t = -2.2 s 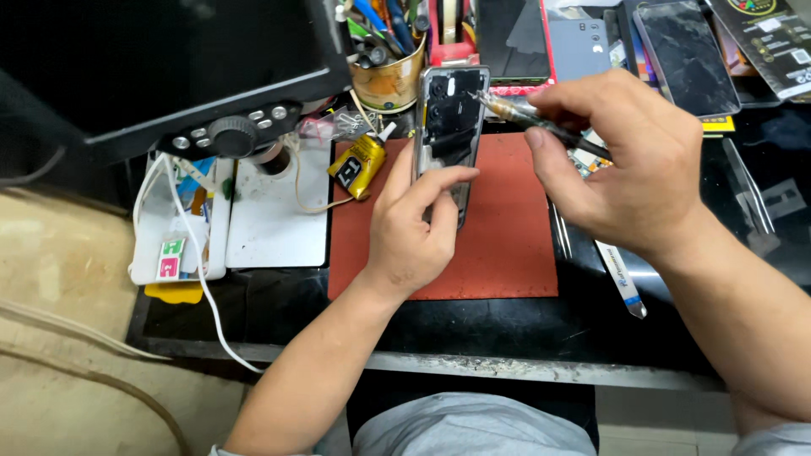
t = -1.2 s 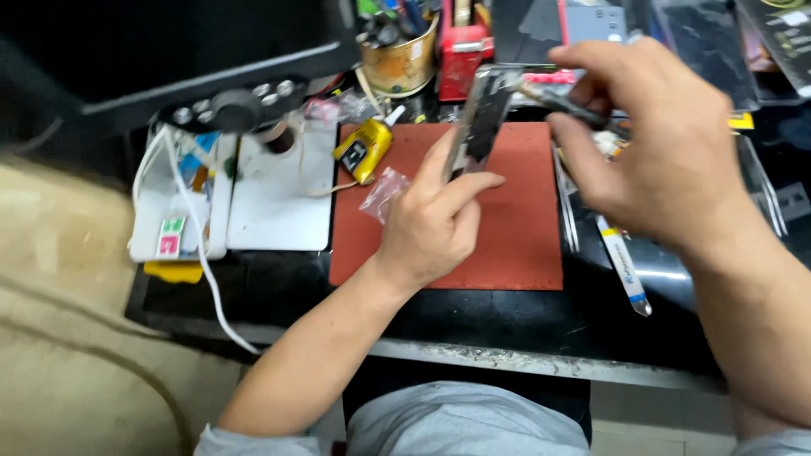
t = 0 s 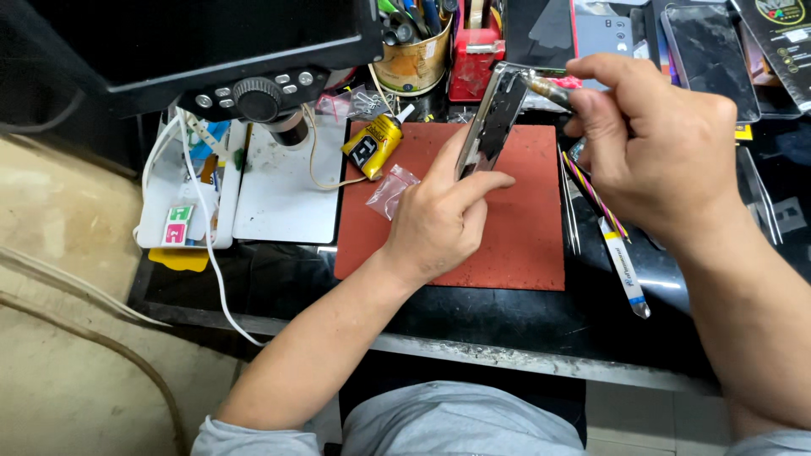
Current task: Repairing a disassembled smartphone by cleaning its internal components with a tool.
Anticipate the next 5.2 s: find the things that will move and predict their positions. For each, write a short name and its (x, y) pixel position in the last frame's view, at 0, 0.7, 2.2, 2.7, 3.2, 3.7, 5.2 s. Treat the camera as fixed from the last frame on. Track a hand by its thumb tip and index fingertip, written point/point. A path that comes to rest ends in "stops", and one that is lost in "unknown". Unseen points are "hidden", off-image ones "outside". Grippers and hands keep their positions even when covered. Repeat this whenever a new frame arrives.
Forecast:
opened smartphone with exposed battery: (487, 134) (448, 136) (447, 130) (438, 127) (418, 111) (422, 111) (428, 106)
black-handled cleaning brush: (570, 101) (527, 149) (528, 156) (536, 154) (510, 174) (510, 175) (508, 183)
left hand: (471, 198)/(508, 190) (449, 145)/(462, 137) (451, 144)/(459, 142) (432, 143)/(452, 123) (411, 141)/(410, 80) (419, 148)/(422, 82) (428, 153)/(433, 86)
right hand: (582, 90)/(572, 68) (531, 138)/(521, 123) (520, 154)/(516, 144) (529, 148)/(522, 142) (505, 174)/(494, 173) (502, 177)/(493, 176) (495, 191)/(478, 160)

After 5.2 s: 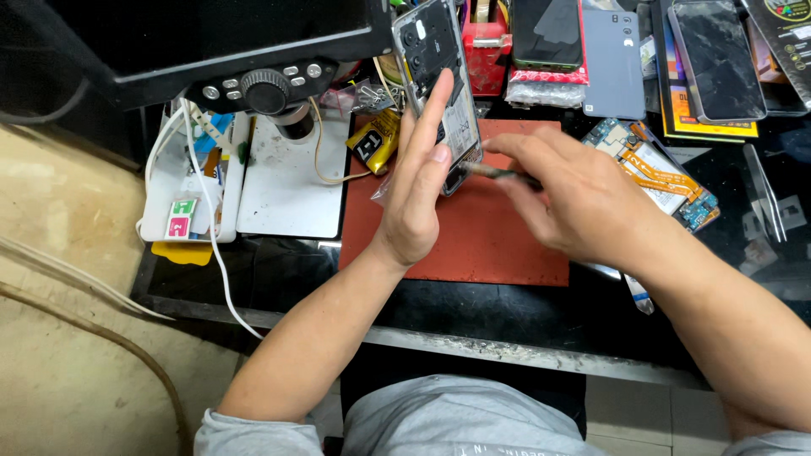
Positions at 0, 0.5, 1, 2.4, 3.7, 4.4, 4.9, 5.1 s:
opened smartphone with exposed battery: (438, 98) (434, 99) (461, 127) (473, 134) (472, 132) (494, 135) (504, 138) (504, 139)
black-handled cleaning brush: (517, 177) (517, 177) (551, 155) (546, 188) (553, 186) (589, 160) (586, 162) (576, 157)
left hand: (438, 146)/(443, 78) (435, 139)/(439, 74) (468, 149)/(481, 141) (475, 154)/(485, 158) (481, 152)/(490, 153) (476, 183)/(511, 181) (483, 189)/(513, 190) (484, 189)/(515, 190)
right hand: (503, 185)/(487, 153) (504, 179)/(490, 160) (547, 150)/(533, 140) (536, 187)/(532, 176) (542, 184)/(535, 177) (584, 156)/(581, 139) (588, 152)/(588, 118) (592, 154)/(587, 118)

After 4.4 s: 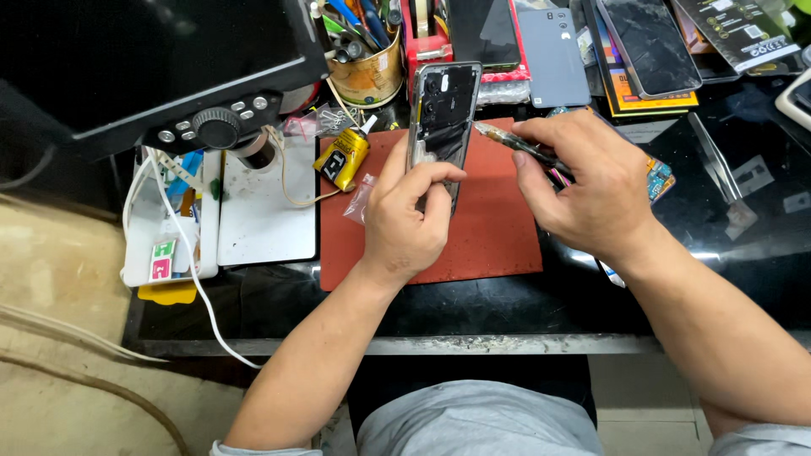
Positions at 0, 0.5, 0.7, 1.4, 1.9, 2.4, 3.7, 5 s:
black-handled cleaning brush: (530, 149) (531, 151) (523, 148) (521, 139) (523, 153) (508, 171) (494, 179) (498, 178)
left hand: (433, 185)/(463, 179) (441, 190)/(468, 187) (442, 191)/(470, 187) (441, 191)/(467, 182) (439, 173)/(460, 160) (443, 165)/(449, 157) (431, 157)/(445, 163) (435, 160)/(444, 157)
right hand: (525, 146)/(519, 131) (531, 142)/(525, 111) (536, 143)/(526, 111) (537, 130)/(520, 109) (524, 151)/(520, 138) (497, 171)/(496, 159) (491, 179)/(484, 176) (505, 176)/(486, 180)

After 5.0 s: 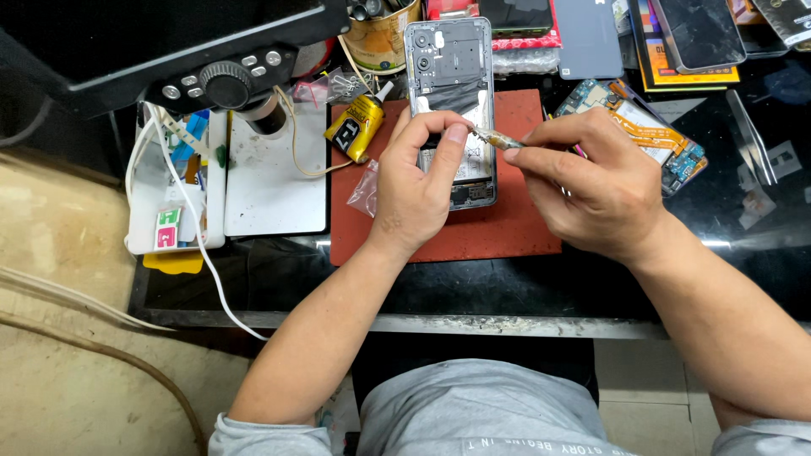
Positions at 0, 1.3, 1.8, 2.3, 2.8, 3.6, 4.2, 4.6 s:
opened smartphone with exposed battery: (452, 111) (482, 112) (486, 111) (485, 115) (481, 107) (466, 120) (459, 119) (456, 116)
black-handled cleaning brush: (525, 152) (572, 106) (568, 92) (576, 87) (550, 71) (557, 113) (533, 148) (532, 153)
left hand: (457, 131)/(465, 127) (464, 171)/(506, 148) (466, 172)/(507, 155) (465, 174)/(505, 158) (465, 172)/(502, 157) (460, 147)/(485, 131) (462, 135)/(468, 135) (460, 131)/(468, 131)
right hand: (531, 150)/(512, 154) (567, 100)/(562, 91) (597, 81)/(584, 58) (564, 103)/(564, 31) (574, 54)/(549, 20) (539, 109)/(534, 99) (524, 148)/(521, 136) (528, 152)/(524, 144)

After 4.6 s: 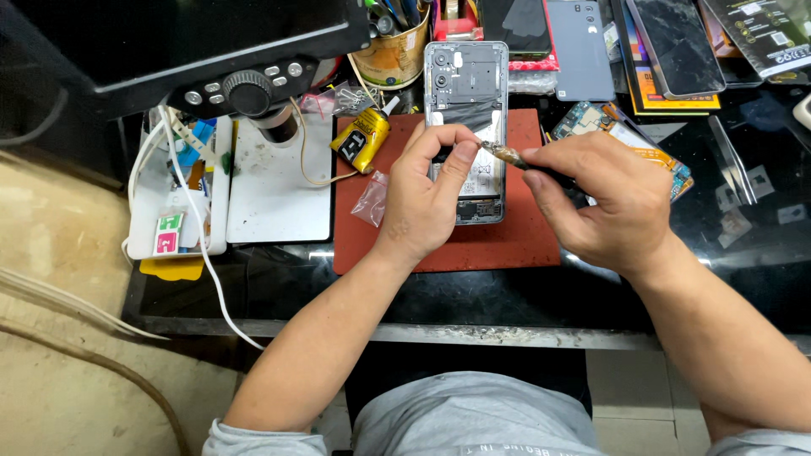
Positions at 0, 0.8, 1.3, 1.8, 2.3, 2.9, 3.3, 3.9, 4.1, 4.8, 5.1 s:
opened smartphone with exposed battery: (465, 130) (464, 129) (488, 131) (494, 129) (481, 122) (489, 134) (490, 140) (486, 183) (481, 177) stops
black-handled cleaning brush: (537, 167) (541, 171) (609, 118) (608, 114) (571, 86) (575, 94) (586, 105) (579, 167) (577, 173) (599, 204) (601, 209)
small clear plastic bag: (370, 200) (370, 200) (370, 200) (370, 200) (370, 200) (370, 200) (370, 200) (370, 200) (389, 189) (534, 219) (541, 223)
left hand: (469, 144)/(475, 145) (471, 144)/(476, 147) (470, 177)/(506, 167) (473, 184)/(508, 172) (466, 176)/(501, 167) (473, 185)/(506, 176) (475, 175)/(505, 156) (452, 188)/(452, 181) (405, 203)/(384, 189) (530, 209)/(539, 215) (554, 200)/(555, 203)
right hand: (533, 166)/(530, 158) (537, 167)/(533, 163) (598, 116)/(626, 84) (598, 115)/(618, 78) (589, 84)/(583, 51) (589, 81)/(582, 47) (583, 113)/(578, 90) (592, 174)/(575, 157) (581, 188)/(582, 154) (548, 210)/(545, 209) (555, 208)/(549, 212)

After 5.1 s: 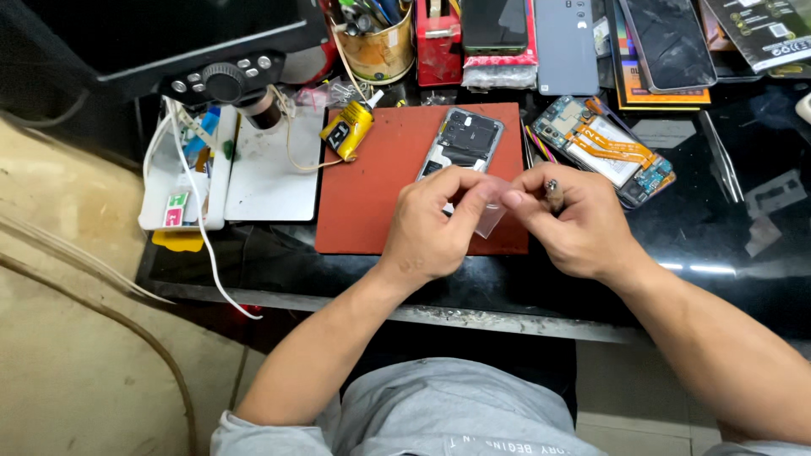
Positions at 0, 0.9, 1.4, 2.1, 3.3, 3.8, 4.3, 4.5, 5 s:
black-handled cleaning brush: (554, 198) (564, 189) (573, 193) (549, 205) (633, 144) (634, 142) (626, 148) stops
small clear plastic bag: (490, 209) (500, 188) (418, 144) (325, 93) stops
green-edged smartphone with glossy screen: (494, 23) (494, 23) (494, 23) (494, 23) (505, 2) outside outside stops
left hand: (496, 186)/(500, 189) (503, 190)/(505, 170) (414, 112)/(425, 116) (391, 76)/(387, 82) (513, 1)/outside outside outside outside outside
right hand: (510, 196)/(506, 200) (523, 188)/(520, 189) (533, 182)/(538, 150) (520, 189)/(521, 167) (605, 128)/(615, 104) (605, 124)/(613, 103) (598, 128)/(607, 106) (597, 129)/(606, 107) (595, 134)/(602, 111)

